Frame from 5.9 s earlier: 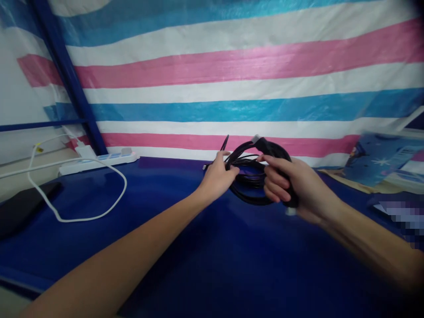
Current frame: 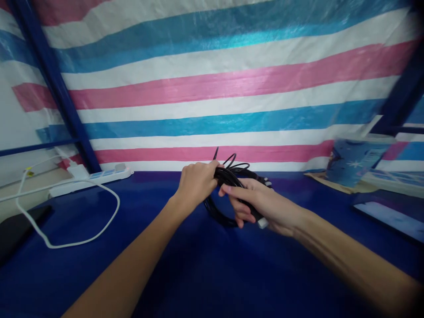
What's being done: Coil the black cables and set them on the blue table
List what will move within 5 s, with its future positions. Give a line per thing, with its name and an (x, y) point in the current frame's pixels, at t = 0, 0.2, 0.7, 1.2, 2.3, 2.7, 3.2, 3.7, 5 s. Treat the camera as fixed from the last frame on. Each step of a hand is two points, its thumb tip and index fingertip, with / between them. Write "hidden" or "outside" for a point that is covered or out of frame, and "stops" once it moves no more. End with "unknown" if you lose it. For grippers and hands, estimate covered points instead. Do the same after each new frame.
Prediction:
black HDMI cable: (232, 198) (231, 192) (191, 187) (163, 181) stops
black HDMI cable: (237, 168) (237, 168) (237, 168) (237, 168) (249, 187) (223, 180) (240, 185) (244, 192) (226, 195)
left hand: (215, 175)/(219, 168) (209, 172)/(218, 169) (197, 194)/(195, 196) (214, 157)/(210, 160) (240, 175)/(238, 165) (220, 178)/(222, 189) (216, 167)/(213, 178) (234, 193)/(255, 175) unknown
right hand: (219, 190)/(223, 199) (226, 181)/(231, 198) (238, 198)/(231, 180) (260, 172)/(253, 162) (253, 167)/(245, 166) (215, 230)/(212, 197) (244, 172)/(238, 176) (240, 209)/(232, 199) (223, 209)/(216, 211)

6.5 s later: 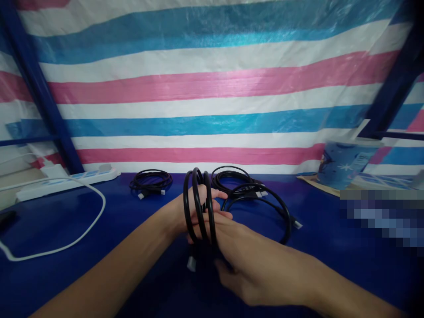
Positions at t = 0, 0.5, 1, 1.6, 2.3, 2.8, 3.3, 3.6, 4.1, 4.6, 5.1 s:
black HDMI cable: (202, 212) (217, 217) (218, 219) (205, 216) (208, 223) (246, 223) (237, 213) (212, 207) (192, 220) (229, 188) (221, 217)
left hand: (220, 192)/(225, 195) (228, 177)/(230, 176) (216, 184)/(220, 181) (216, 188)/(226, 182) (220, 184)/(231, 178) (234, 176)/(238, 171) (225, 185)/(229, 162) (215, 174)/(217, 176) (224, 193)/(222, 208) (222, 173)/(218, 165) (249, 197)/(224, 216)
right hand: (215, 262)/(187, 250) (207, 223)/(213, 242) (215, 196)/(214, 227) (224, 180)/(239, 217) (205, 232)/(212, 256) (209, 229)/(220, 255) (225, 191)/(233, 219) (205, 244)/(197, 230) (182, 273)/(184, 244) (235, 182)/(234, 179) (231, 189)/(242, 200)

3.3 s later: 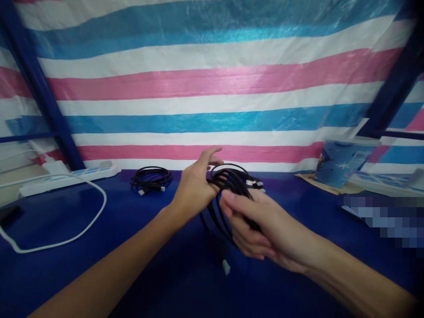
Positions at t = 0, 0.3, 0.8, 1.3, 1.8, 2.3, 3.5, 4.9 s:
black HDMI cable: (231, 208) (212, 202) (192, 215) (228, 184) (223, 210) (230, 200) (150, 170) (147, 176)
black HDMI cable: (237, 177) (237, 177) (237, 177) (237, 177) (237, 177) (237, 177) (237, 177) (231, 184)
left hand: (223, 182)/(227, 160) (213, 172)/(215, 173) (222, 190)/(220, 204) (220, 171)/(216, 163) (245, 194)/(220, 211) (247, 203)/(229, 209) (150, 164)/(148, 163) (224, 190)/(228, 184)
right hand: (221, 187)/(229, 215) (202, 237)/(194, 224) (181, 265)/(183, 238) (232, 180)/(231, 177) (229, 186)/(239, 197) (232, 180)/(234, 178) (154, 161)/(157, 160) (239, 180)/(243, 186)

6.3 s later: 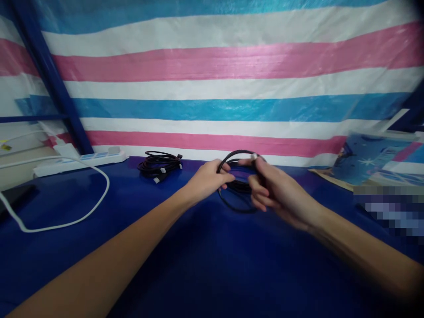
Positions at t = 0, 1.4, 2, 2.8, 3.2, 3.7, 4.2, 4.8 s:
black HDMI cable: (241, 180) (240, 173) (246, 186) (253, 158) (249, 162) (227, 146) (260, 180) (248, 180)
left hand: (237, 177)/(233, 170) (224, 160)/(228, 153) (264, 165)/(261, 171) (245, 145)/(246, 159) (234, 130)/(223, 158) (202, 120)/(196, 154) (271, 148)/(244, 162) (261, 149)/(243, 159)
right hand: (253, 156)/(239, 166) (235, 186)/(233, 179) (243, 186)/(240, 179) (243, 176)/(238, 163) (247, 187)/(238, 167) (239, 175)/(235, 173) (262, 159)/(263, 154) (246, 180)/(246, 169)

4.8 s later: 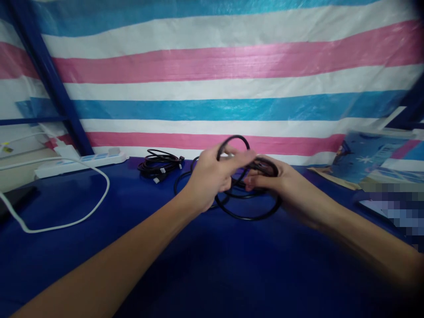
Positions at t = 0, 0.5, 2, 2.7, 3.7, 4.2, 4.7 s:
black HDMI cable: (245, 179) (262, 198) (252, 194) (234, 164) (234, 213) (249, 200) (264, 182)
left hand: (257, 149)/(239, 159) (265, 171)/(262, 189) (257, 164)/(265, 189) (220, 145)/(221, 146) (248, 171)/(243, 164) (250, 169)/(243, 160) unknown
right hand: (243, 179)/(243, 168) (261, 171)/(251, 175) (259, 164)/(248, 169) (249, 173)/(244, 172) (270, 197)/(252, 176) (244, 171)/(245, 182) (266, 149)/(259, 156)

